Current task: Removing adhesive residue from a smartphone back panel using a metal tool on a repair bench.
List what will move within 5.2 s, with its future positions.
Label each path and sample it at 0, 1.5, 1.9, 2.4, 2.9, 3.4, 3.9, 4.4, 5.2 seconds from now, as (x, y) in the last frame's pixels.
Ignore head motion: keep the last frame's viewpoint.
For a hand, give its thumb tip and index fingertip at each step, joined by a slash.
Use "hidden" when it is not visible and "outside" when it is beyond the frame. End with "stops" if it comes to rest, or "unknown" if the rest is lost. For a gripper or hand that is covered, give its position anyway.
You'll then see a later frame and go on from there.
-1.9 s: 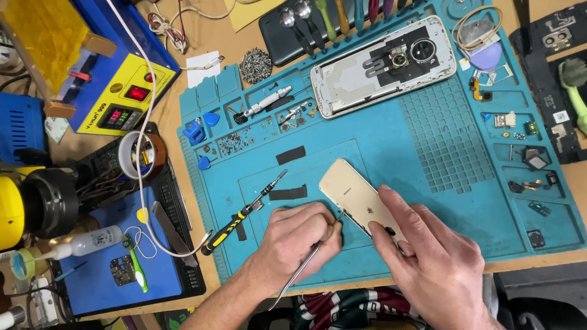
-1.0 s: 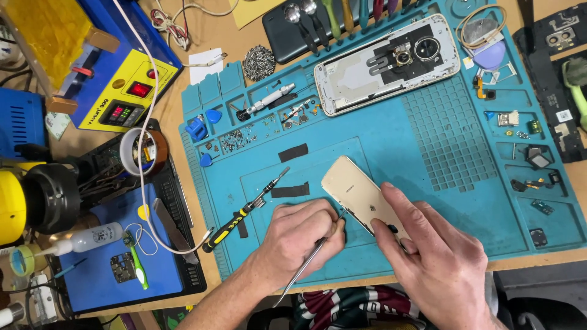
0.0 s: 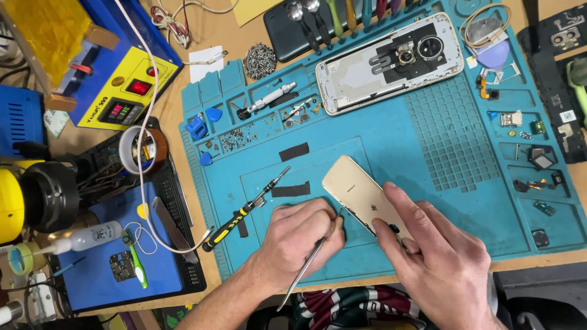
gold smartphone back panel: (371, 204) (354, 206) (332, 215) (357, 202) (357, 202) (349, 205) (356, 220) (369, 240) outside
thin metal scraping tool: (305, 265) (283, 268) (286, 263) (279, 269) (264, 267) (298, 250) (329, 240) (344, 195) (411, 283)
left hand: (340, 214)/(320, 238) (327, 228)/(305, 244) (324, 227)/(299, 243) (334, 258)/(307, 264) (317, 239)/(294, 236) (328, 233)/(316, 234) (367, 240)/(355, 212) (351, 176)/(345, 189) (453, 286)/(428, 233)
right hand: (382, 218)/(389, 187) (365, 221)/(367, 190) (356, 228)/(353, 221) (334, 255)/(338, 238) (358, 214)/(350, 202) (388, 220)/(369, 195) (412, 220)/(392, 196) (413, 240)/(400, 220) outside

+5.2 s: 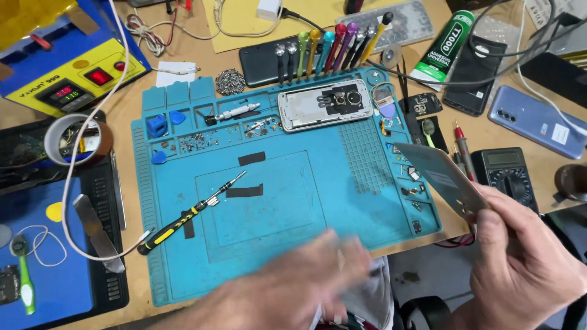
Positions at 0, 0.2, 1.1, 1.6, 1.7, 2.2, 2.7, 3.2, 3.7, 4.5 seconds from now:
gold smartphone back panel: (447, 182) (442, 179) (442, 179) (385, 172) (384, 172) (381, 166) (374, 162) (364, 160) (367, 164) (351, 183)
thin metal scraping tool: (340, 266) (324, 253) (273, 303) (270, 312) (247, 307) (311, 289) (327, 290) outside outside (194, 246)
left hand: (372, 247)/(349, 234) (346, 243)/(351, 206) (284, 285)/(299, 235) (299, 304)/(298, 271) (270, 279)/(265, 258) outside/(343, 309) outside/(351, 323) (231, 320)/(236, 321) (143, 318)/(186, 320) (201, 243)/(224, 240)
right hand: (492, 200)/(484, 191) (487, 198)/(476, 187) (457, 198)/(483, 187) (442, 181)/(437, 194) (447, 177)/(441, 187) (447, 170)/(426, 197) (436, 171)/(416, 189) (405, 179)/(397, 191) (398, 186)/(400, 184) (381, 211)/(382, 217)

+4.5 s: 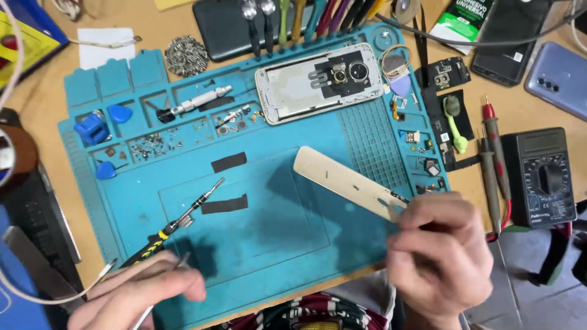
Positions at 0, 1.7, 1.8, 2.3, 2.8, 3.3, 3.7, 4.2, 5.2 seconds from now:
gold smartphone back panel: (353, 186) (307, 193) (307, 193) (307, 193) (307, 193) (303, 196) (298, 194) stops
thin metal scraping tool: (154, 301) (247, 269) (248, 269) (231, 282) (215, 270) (220, 273) (234, 271) (233, 263) (192, 267)
left hand: (162, 299)/(197, 280) (274, 251)/(277, 249) (272, 252)/(279, 248) (267, 288)/(280, 250) (265, 236)/(257, 239) (259, 233)/(250, 246) (257, 231)/(246, 245) (263, 220)/(241, 240) (265, 240)/(233, 252)
right hand: (394, 229)/(397, 238) (290, 263)/(288, 263) (285, 266)/(289, 264) (326, 290)/(335, 275) (360, 268)/(364, 223) (309, 229)/(334, 200) (310, 222)/(321, 181) (310, 223)/(317, 183) (310, 222)/(317, 184)

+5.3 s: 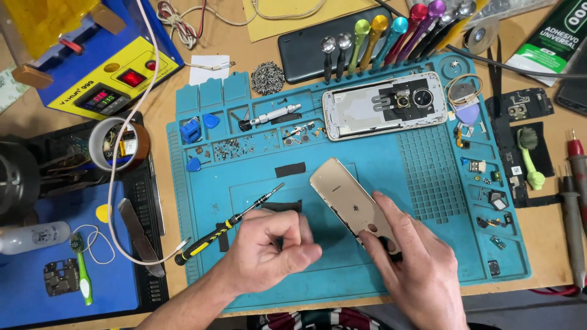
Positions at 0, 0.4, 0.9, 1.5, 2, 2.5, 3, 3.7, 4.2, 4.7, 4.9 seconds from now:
thin metal scraping tool: (278, 242) (303, 251) (311, 232) (301, 232) (252, 225) (268, 252) (287, 248) (286, 261) (289, 267) (289, 267) (282, 264)
left hand: (318, 251)/(288, 253) (316, 260)/(331, 242) (302, 246)/(308, 257) (299, 240)/(304, 246) (298, 236)/(310, 229) (315, 239)/(310, 243) (329, 242)/(326, 236) (328, 251)/(330, 250) (324, 248)/(325, 247) (328, 258)/(335, 255) (321, 243)/(328, 240)

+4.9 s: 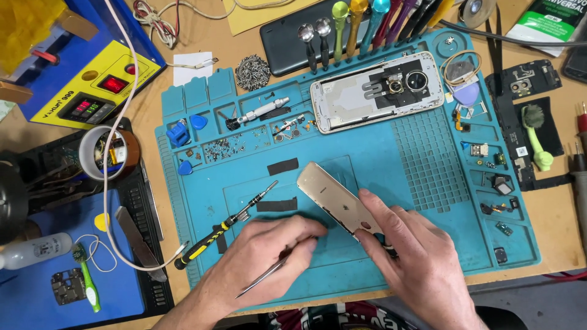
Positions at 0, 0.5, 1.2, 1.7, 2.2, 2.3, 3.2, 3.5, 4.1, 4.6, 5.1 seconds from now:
thin metal scraping tool: (275, 266) (283, 266) (282, 260) (284, 261) (287, 266) (285, 261) (287, 260) (286, 259) (291, 263) stops
left hand: (314, 242)/(322, 237) (321, 240)/(322, 232) (315, 227)/(316, 214) (316, 227)/(313, 220) (319, 228)/(317, 224) (318, 225)/(315, 220) (320, 226)/(317, 222) (318, 225)/(319, 218) (324, 228)/(321, 221) stops
right hand: (359, 237)/(365, 194) (360, 236)/(366, 194) (354, 230)/(359, 201) stops

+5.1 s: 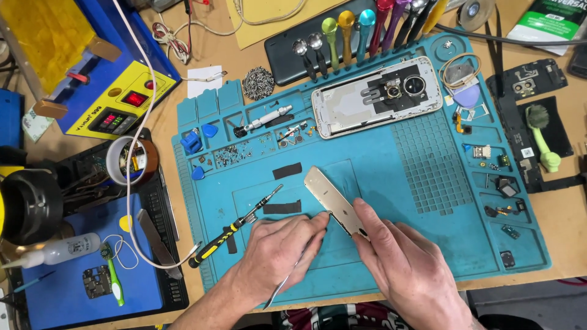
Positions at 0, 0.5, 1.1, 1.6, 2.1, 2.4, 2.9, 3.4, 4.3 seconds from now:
thin metal scraping tool: (294, 263) (295, 273) (295, 265) (291, 266) (290, 260) (290, 258) (293, 263) (294, 267) (297, 275)
left hand: (326, 229)/(324, 223) (329, 233)/(326, 227) (328, 232)/(325, 227) (326, 237)/(325, 230) (323, 230)/(321, 223) (323, 224)/(319, 225) (328, 224)/(314, 232) (329, 222)/(314, 234) (331, 228)/(311, 244)

